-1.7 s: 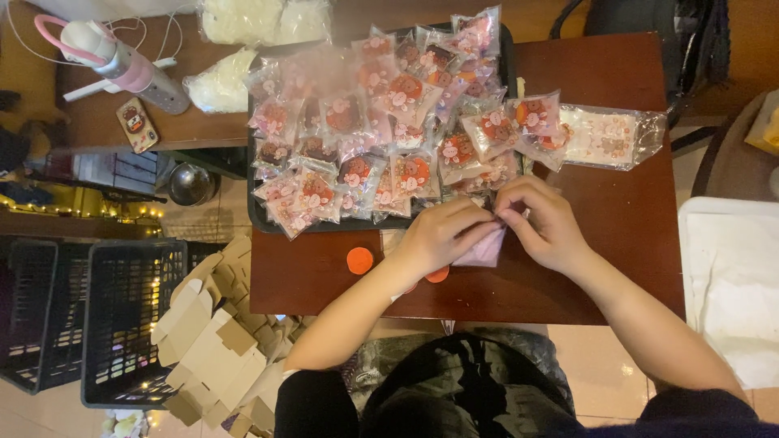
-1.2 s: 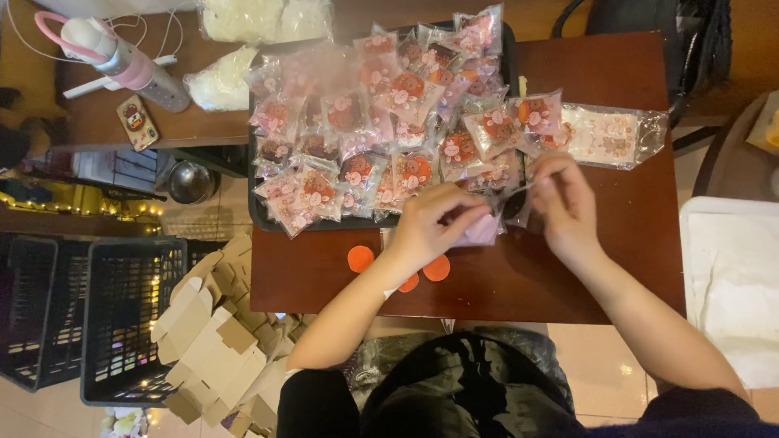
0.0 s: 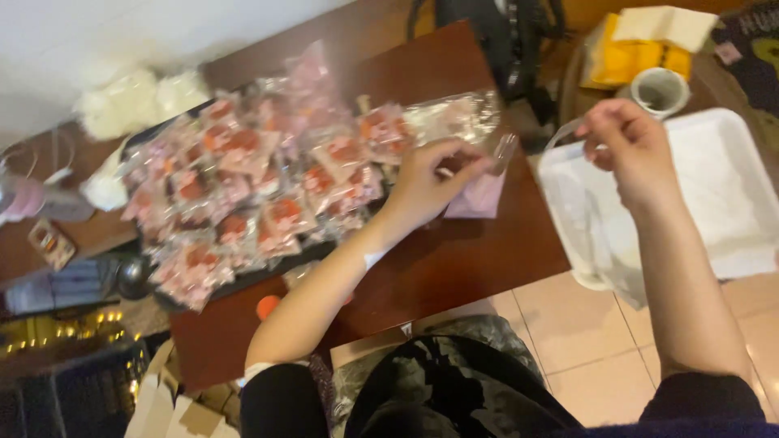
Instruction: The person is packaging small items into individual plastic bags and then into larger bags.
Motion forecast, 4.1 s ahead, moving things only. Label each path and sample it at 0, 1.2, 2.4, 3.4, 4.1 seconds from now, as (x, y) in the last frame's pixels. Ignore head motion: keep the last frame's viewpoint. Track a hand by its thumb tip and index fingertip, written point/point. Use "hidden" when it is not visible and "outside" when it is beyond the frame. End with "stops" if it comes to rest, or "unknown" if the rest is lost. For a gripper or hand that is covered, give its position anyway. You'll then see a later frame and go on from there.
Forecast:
pink printed bag with an orange disc: (477, 193) (358, 191) (325, 212) (329, 205) (329, 206)
left hand: (482, 165)/(482, 157) (356, 167)/(354, 158) (324, 199)/(321, 195) (316, 194)/(319, 187) (307, 190)/(321, 188)
right hand: (593, 116)/(589, 119) (390, 163)/(382, 152) (358, 188)/(355, 181) (368, 176)/(361, 176) (372, 172)/(362, 173)

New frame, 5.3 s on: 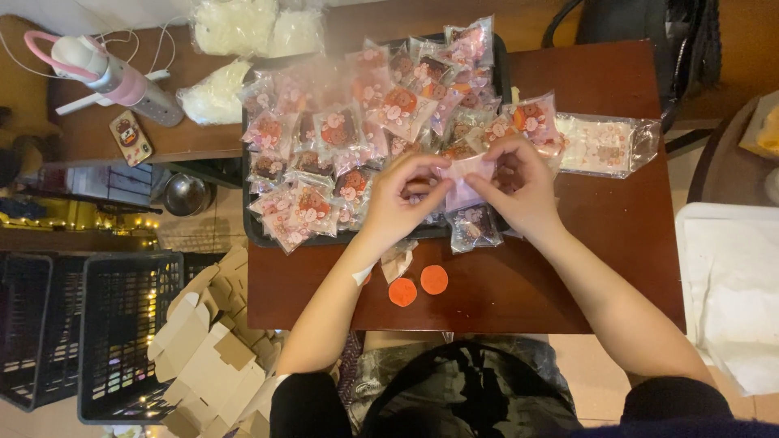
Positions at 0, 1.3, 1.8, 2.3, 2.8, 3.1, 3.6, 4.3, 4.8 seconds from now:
pink printed bag with an orange disc: (465, 181) (474, 145) stops
pink printed plastic bag: hidden hidden hidden (580, 141) (602, 135) (658, 114) (484, 195) (471, 179) (472, 183)
left hand: (448, 186)/(447, 165) (444, 187)/(448, 167) (426, 172)/(434, 161) (434, 175)/(440, 168) (436, 176)/(438, 162) (438, 175)/(439, 163) (484, 212)/(479, 157) (465, 202)/(452, 145) (453, 191)/(462, 177)
right hand: (472, 184)/(489, 160) (509, 150)/(514, 136) (614, 136)/(620, 116) (622, 121)/(631, 95) (619, 123)/(643, 96) (677, 103)/(693, 86) (495, 172)/(510, 162) (488, 177)/(502, 175) (471, 193)/(481, 185)

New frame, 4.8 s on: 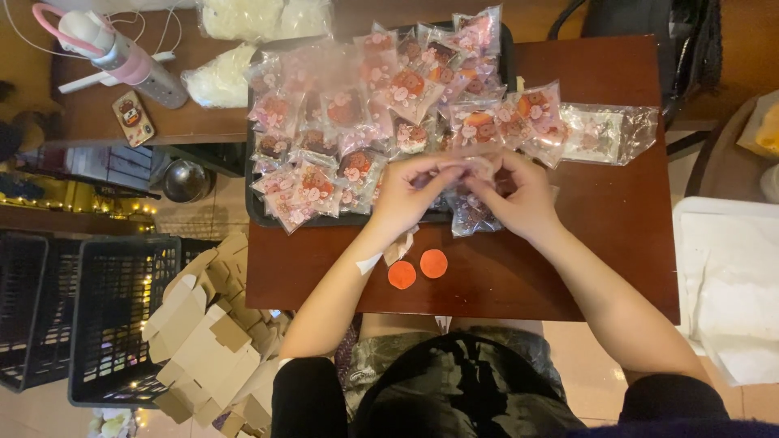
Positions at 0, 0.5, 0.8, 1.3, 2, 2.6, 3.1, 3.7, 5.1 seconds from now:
pink printed plastic bag: (475, 170) (446, 158) (448, 171) (451, 199) (451, 209) (452, 206) (454, 200) (471, 176) (475, 187)
orange disc: (433, 263) (433, 263) (438, 255) (480, 173) (481, 175) (480, 185) (460, 191) (473, 182) hidden
left hand: (455, 177)/(465, 164) (440, 164)/(436, 159) (439, 166)/(443, 151) (452, 186)/(455, 183) (456, 199)/(459, 190) (456, 196)/(461, 193) (454, 190)/(462, 163) (455, 188)/(457, 167) (458, 197)/(463, 186)
right hand: (473, 181)/(483, 173) (441, 295)/(423, 253) (442, 278)/(426, 245) (483, 199)/(476, 158) (489, 200)/(477, 158) (490, 201)/(481, 168) (489, 195)/(477, 172) (495, 174)/(492, 161) (481, 192)/(490, 181)

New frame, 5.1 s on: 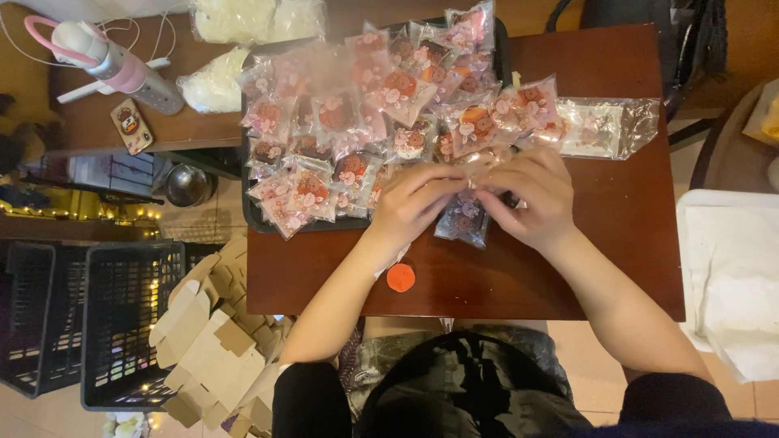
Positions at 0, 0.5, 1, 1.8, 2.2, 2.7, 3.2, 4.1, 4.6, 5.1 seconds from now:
pink printed plastic bag: (471, 183) (469, 195) (467, 193) (460, 186) (458, 178) (570, 211) (754, 220) (604, 187) (479, 172) (486, 178)
orange disc: hidden hidden hidden (461, 190) (458, 183) (565, 216) (748, 224) (602, 192) (476, 177) (484, 188)
thin clear peel-off strip: hidden hidden hidden (498, 154) (536, 140) (754, 184) outside hidden hidden hidden
left hand: (454, 194)/(458, 182) (456, 193)/(452, 184) (461, 198)/(452, 194) (446, 172)/(440, 143) (436, 171)/(440, 163) (567, 191)/(573, 180) (776, 207)/(771, 200) (603, 166)/(606, 158) (466, 158)/(471, 145) (469, 183)/(469, 168)
right hand: (477, 187)/(486, 176) (462, 201)/(469, 185) (466, 204)/(474, 194) (524, 161)/(525, 164) (575, 127)/(575, 132) outside outside (708, 146)/(713, 142) (507, 160)/(503, 154) (517, 169)/(521, 165)

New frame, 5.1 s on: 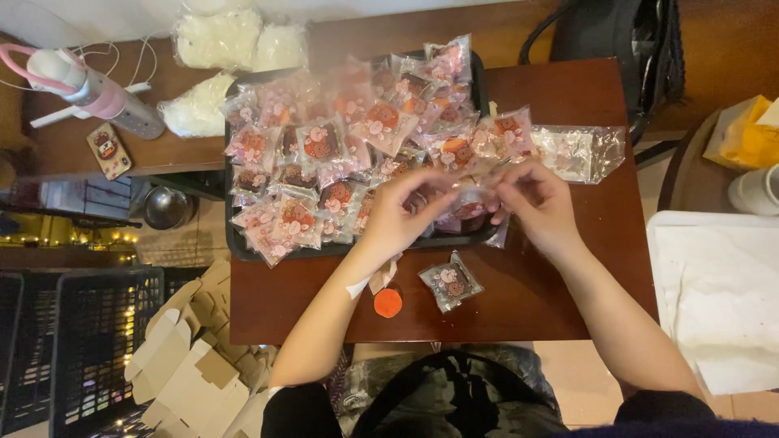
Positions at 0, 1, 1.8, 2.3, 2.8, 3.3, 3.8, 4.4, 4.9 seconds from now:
pink printed plastic bag: (471, 198) (465, 209) (475, 210) (474, 212) (434, 147) (459, 152) (475, 144) stops
orange disc: (470, 208) (465, 215) (469, 218) (472, 220) (436, 151) (462, 153) (476, 146) stops
left hand: (455, 203)/(455, 189) (449, 200)/(447, 184) (457, 202)/(456, 189) (454, 204)/(456, 190) (398, 163)/(384, 137) (439, 183)/(428, 166) (439, 182)/(434, 157) (441, 188)/(439, 176) (441, 192)/(443, 183)
right hand: (501, 189)/(505, 185) (489, 198)/(486, 179) (495, 205)/(495, 193) (501, 205)/(498, 189) (493, 195)/(493, 167) (471, 208)/(476, 155) (473, 207)/(487, 145) (546, 175)/(553, 170) (603, 156)/(602, 145)

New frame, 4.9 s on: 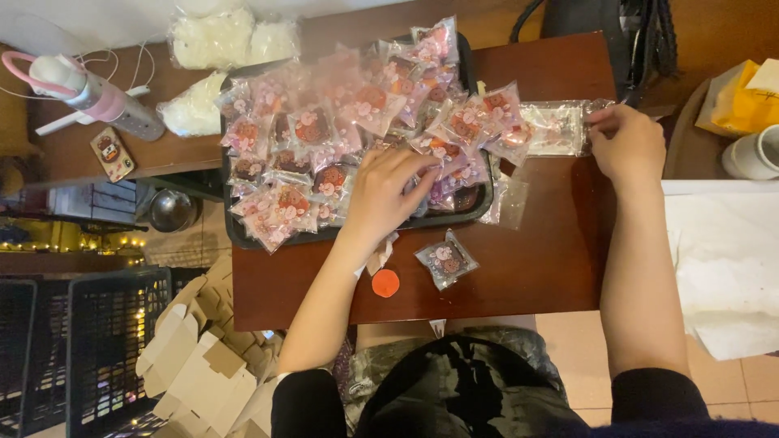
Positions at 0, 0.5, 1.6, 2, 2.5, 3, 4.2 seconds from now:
orange disc: (385, 282) (385, 282) (385, 282) (385, 282) (385, 282) (385, 282) (472, 172)
gray printed plastic bag: (555, 129) (552, 128) (505, 140) (466, 171) (462, 175) (437, 186) (439, 218)
left hand: (433, 173)/(434, 164) (435, 176)/(433, 167) (437, 177)/(441, 166) (437, 181)/(442, 165) (452, 189)/(452, 171) (431, 177)/(429, 167) (439, 206)/(445, 200)
right hand: (595, 132)/(593, 122) (573, 129)/(586, 127) (523, 147)/(531, 134) (481, 186)/(487, 172) (481, 186)/(483, 178) (408, 303)/(394, 276) (483, 189)/(474, 155)

